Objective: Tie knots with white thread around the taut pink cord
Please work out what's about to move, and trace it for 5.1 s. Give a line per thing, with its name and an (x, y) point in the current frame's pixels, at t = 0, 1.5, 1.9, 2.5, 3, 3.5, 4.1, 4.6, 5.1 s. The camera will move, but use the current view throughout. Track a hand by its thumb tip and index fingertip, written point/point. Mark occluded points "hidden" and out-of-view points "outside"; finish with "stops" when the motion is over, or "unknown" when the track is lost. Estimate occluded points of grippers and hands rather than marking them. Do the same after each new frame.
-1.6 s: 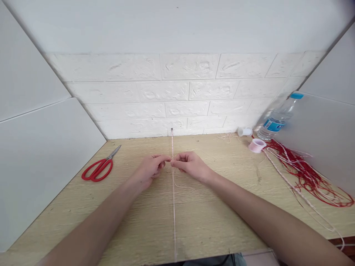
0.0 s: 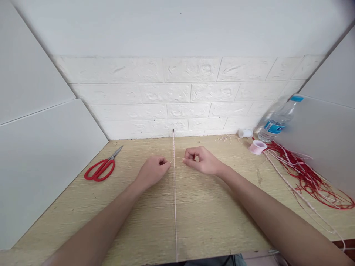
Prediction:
thin white thread: (175, 158) (176, 164) (176, 164) (175, 162) (173, 161) (173, 164) (175, 165) (175, 161) (174, 161)
left hand: (168, 166)/(164, 171) (176, 168)/(173, 170) (179, 167)/(178, 166) (176, 164)/(175, 166) (166, 154)/(164, 162) (169, 156)/(156, 170) (173, 167)/(166, 175) (170, 164)/(161, 172) (172, 162)/(170, 158)
right hand: (185, 162)/(190, 165) (181, 169)/(181, 171) (178, 166)/(176, 167) (179, 164)/(178, 167) (181, 163)/(180, 166) (181, 171)/(185, 173) (181, 172)/(186, 172) (182, 157)/(188, 161) (177, 163)/(177, 164)

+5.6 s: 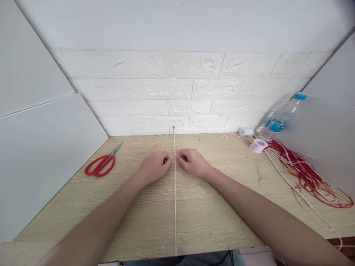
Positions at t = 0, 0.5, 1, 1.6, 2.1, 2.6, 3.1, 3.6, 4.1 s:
left hand: (170, 160)/(167, 165) (169, 160)/(165, 165) (169, 165)/(165, 169) (171, 162)/(171, 161) (173, 161)/(176, 159) (173, 158)/(175, 155) (171, 156)/(172, 153) (171, 162)/(172, 159) (170, 162)/(168, 164)
right hand: (179, 158)/(185, 163) (182, 157)/(186, 161) (181, 158)/(186, 162) (180, 159)/(186, 162) (181, 161)/(178, 162) (176, 161)/(177, 165) (183, 164)/(184, 165) (194, 160)/(194, 161) (197, 156)/(197, 158)

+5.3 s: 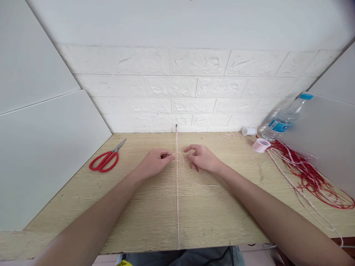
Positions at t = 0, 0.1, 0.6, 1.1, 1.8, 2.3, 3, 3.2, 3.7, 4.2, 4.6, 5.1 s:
left hand: (175, 156)/(173, 162) (175, 156)/(173, 162) (178, 162)/(177, 164) (180, 161)/(179, 165) (166, 148)/(164, 149) (167, 153)/(164, 160) (177, 158)/(173, 161) (176, 160)/(173, 166) (172, 161)/(169, 166) (177, 157)/(174, 162) (175, 157)/(172, 161) (175, 154)/(169, 162)
right hand: (188, 157)/(184, 154) (186, 159)/(184, 158) (183, 161)/(185, 163) (179, 158)/(179, 161) (183, 157)/(184, 159) (186, 153)/(192, 157) (183, 158)/(185, 160) (183, 162)/(185, 165) (186, 162)/(188, 165) (181, 160)/(183, 162) (183, 158)/(184, 160) (183, 155)/(187, 160)

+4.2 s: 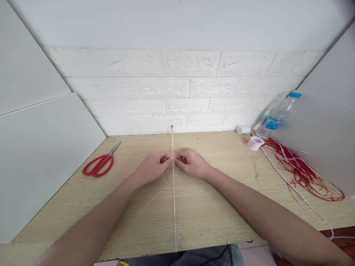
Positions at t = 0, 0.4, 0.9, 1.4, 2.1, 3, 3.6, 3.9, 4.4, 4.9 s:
left hand: (173, 159)/(170, 164) (170, 158)/(168, 163) (170, 156)/(165, 164) (168, 157)/(160, 163) (162, 154)/(167, 153) (173, 161)/(173, 160) (174, 159)/(174, 160) (173, 158)/(174, 157) stops
right hand: (177, 161)/(179, 163) (179, 159)/(180, 162) (179, 156)/(183, 162) (181, 156)/(186, 160) (180, 157)/(181, 157) (181, 154)/(178, 150) (173, 163)/(177, 166) (173, 162)/(177, 163) (172, 161)/(176, 163) (179, 160)/(181, 161)

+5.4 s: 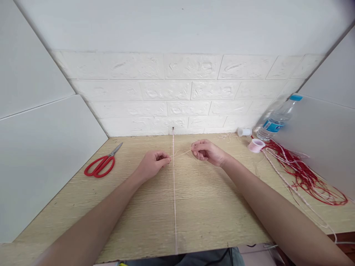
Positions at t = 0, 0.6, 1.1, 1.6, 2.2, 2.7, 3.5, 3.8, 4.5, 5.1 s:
thin white thread: (181, 154) (179, 158) (179, 157) (181, 159) (179, 160) (178, 158) (178, 160) stops
left hand: (171, 160)/(170, 162) (173, 163)/(170, 167) (173, 163)/(171, 167) (173, 162)/(171, 166) (173, 161)/(171, 166) (173, 162)/(171, 166) (174, 162)/(172, 167) (173, 162)/(172, 166) (174, 163)/(172, 167) (176, 165)/(175, 168)
right hand: (192, 149)/(196, 155) (191, 155)/(194, 157) (190, 155)/(193, 157) (188, 156)/(188, 152) (186, 164)/(185, 161) (183, 159)/(184, 159) (185, 167)/(181, 162) (185, 169)/(181, 167) (181, 166)/(180, 161) (178, 164)/(180, 161)

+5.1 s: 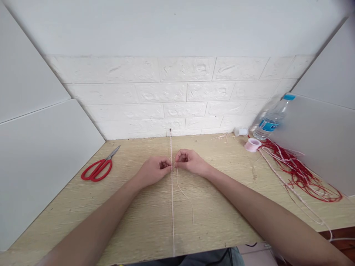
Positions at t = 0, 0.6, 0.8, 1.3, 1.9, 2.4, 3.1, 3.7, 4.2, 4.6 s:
thin white thread: (175, 165) (174, 165) (174, 165) (173, 165) (171, 162) (170, 163) (171, 162) (171, 161) stops
left hand: (173, 167)/(172, 170) (175, 168)/(172, 172) (173, 168)/(171, 172) (171, 167)/(167, 173) (164, 159)/(163, 160) (161, 156)/(159, 164) (166, 156)/(160, 165) (169, 163)/(165, 169) (167, 159)/(160, 168) (166, 160)/(157, 168)
right hand: (175, 165)/(177, 163) (175, 165)/(176, 162) (175, 165)/(177, 162) (175, 165)/(177, 162) (177, 165)/(177, 161) (178, 163)/(177, 158) (181, 158)/(181, 157) (179, 161)/(176, 154) (176, 160)/(177, 162) (177, 160)/(181, 164)

